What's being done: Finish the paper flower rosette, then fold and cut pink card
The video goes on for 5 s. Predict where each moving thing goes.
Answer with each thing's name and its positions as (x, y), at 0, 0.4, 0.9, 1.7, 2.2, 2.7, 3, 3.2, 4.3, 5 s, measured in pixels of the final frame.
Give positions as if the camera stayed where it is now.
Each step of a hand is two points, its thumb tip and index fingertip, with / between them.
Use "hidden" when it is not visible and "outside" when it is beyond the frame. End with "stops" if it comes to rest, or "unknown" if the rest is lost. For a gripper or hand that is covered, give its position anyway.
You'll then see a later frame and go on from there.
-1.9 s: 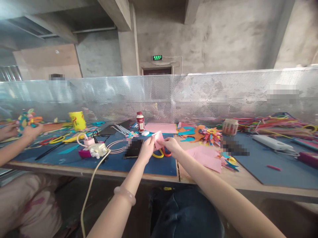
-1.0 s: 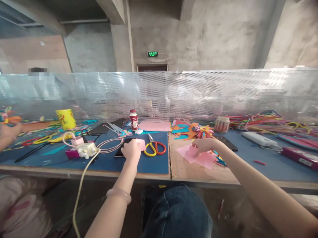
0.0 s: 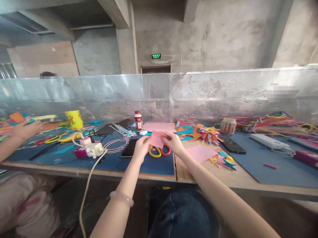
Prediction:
pink card rectangle: (158, 139) (155, 142) (157, 144) (158, 143) (161, 148) (160, 148) (158, 147) (158, 147) (156, 143) (156, 138)
left hand: (152, 137)/(153, 138) (153, 137)/(154, 137) (156, 140)/(155, 137) (156, 140)/(156, 136) (160, 143)/(157, 136) (160, 144)/(157, 138) (157, 142)/(155, 137) (157, 142)/(155, 137) (154, 139)/(152, 134) (157, 139)/(155, 143)
right hand: (163, 138)/(158, 135) (162, 145)/(154, 139) (160, 142)/(159, 142) (159, 141)/(161, 142) (161, 138)/(162, 142) (160, 141)/(161, 144) (159, 142)/(162, 145) (159, 143)/(163, 146) (161, 144)/(162, 146) (158, 144)/(159, 136)

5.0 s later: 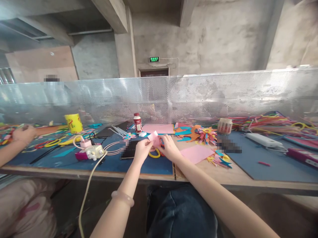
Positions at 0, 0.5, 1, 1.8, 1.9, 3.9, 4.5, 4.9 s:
pink card rectangle: (155, 139) (156, 139) (153, 136) (151, 142) (153, 142) (158, 98) (166, 111) (168, 115)
yellow and red scissors: (158, 152) (158, 152) (158, 150) (163, 148) (162, 150) (170, 133) (163, 137) (165, 136)
left hand: (155, 140)/(154, 144) (155, 140)/(153, 144) (149, 139)/(148, 141) (150, 143)/(150, 140) (153, 143)/(153, 141) (151, 99)/(150, 102) (158, 110)/(158, 112) (161, 115)/(160, 117)
right hand: (157, 145)/(157, 137) (160, 143)/(161, 133) (161, 143)/(163, 142) (162, 149)/(164, 145) (163, 148)/(165, 145) (164, 136)/(165, 132) (158, 140)/(159, 137) (160, 139)/(160, 137)

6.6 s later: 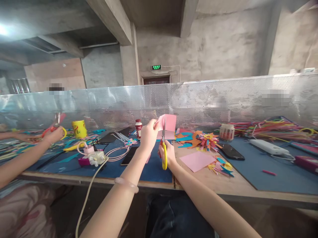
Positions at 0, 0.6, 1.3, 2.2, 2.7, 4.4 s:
pink card rectangle: (166, 122) (165, 122) (164, 124) (163, 127) (164, 127) (148, 151)
yellow and red scissors: (163, 143) (164, 143) (162, 143) (163, 144) (164, 143) (175, 139)
left hand: (160, 123)/(159, 125) (159, 122)/(159, 125) (157, 123)/(156, 127) (158, 126)/(156, 131) (158, 126)/(157, 129) (154, 153)/(148, 151)
right hand: (160, 146)/(161, 148) (160, 146)/(161, 149) (157, 145)/(159, 148) (159, 143)/(159, 147) (160, 144)/(160, 148) (172, 139)/(171, 143)

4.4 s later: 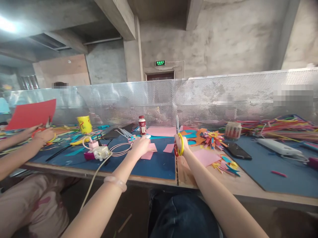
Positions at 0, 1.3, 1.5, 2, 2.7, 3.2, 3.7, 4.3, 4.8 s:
pink card rectangle: (152, 147) (155, 154) (153, 154) (155, 154) (155, 155) (154, 153) (153, 153) (153, 154) (153, 151)
yellow and red scissors: (179, 136) (181, 137) (181, 137) (179, 136) (179, 137) (179, 137) (179, 137) (179, 137) (170, 142)
left hand: (157, 149)/(151, 147) (154, 154)/(159, 153) (155, 158)/(156, 158) (152, 157)/(155, 159) (150, 152)/(156, 146) (153, 155)/(157, 150) (151, 155)/(160, 145) (153, 156)/(154, 149) (155, 154)/(153, 145)
right hand: (175, 136)/(175, 140) (177, 136)/(176, 140) (177, 136)/(176, 140) (175, 136)/(174, 141) (176, 137)/(175, 141) (176, 137)/(173, 142) (175, 137)/(173, 142) (175, 136)/(172, 143) (170, 145)/(174, 144)

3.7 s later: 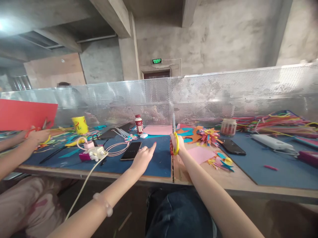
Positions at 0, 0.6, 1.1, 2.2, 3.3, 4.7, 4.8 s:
pink card rectangle: (150, 152) (149, 153) (150, 150) (149, 151) (154, 143) (155, 144) (155, 146)
yellow and red scissors: (174, 135) (174, 135) (167, 141) (167, 146) (169, 152) stops
left hand: (148, 154)/(156, 144) (150, 155)/(150, 148) (151, 153)/(150, 144) (150, 153)/(145, 152) (154, 141)/(155, 142) (152, 145)/(154, 145) (152, 145)/(154, 145)
right hand: (172, 135)/(170, 141) (172, 135)/(168, 141) (167, 144)/(171, 142) (168, 147)/(171, 146) (162, 142)/(160, 137) (160, 144)/(155, 137) (160, 145)/(155, 138)

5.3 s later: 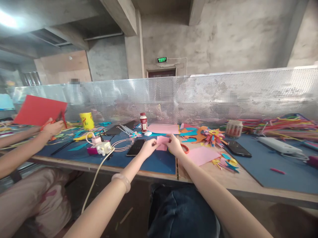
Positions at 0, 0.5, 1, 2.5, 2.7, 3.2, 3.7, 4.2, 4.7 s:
left hand: (160, 144)/(159, 146) (159, 142)/(157, 141) (158, 142)/(157, 142) (158, 141)/(153, 142) (159, 141)/(153, 141) (159, 140)/(153, 141) (160, 142)/(154, 141) stops

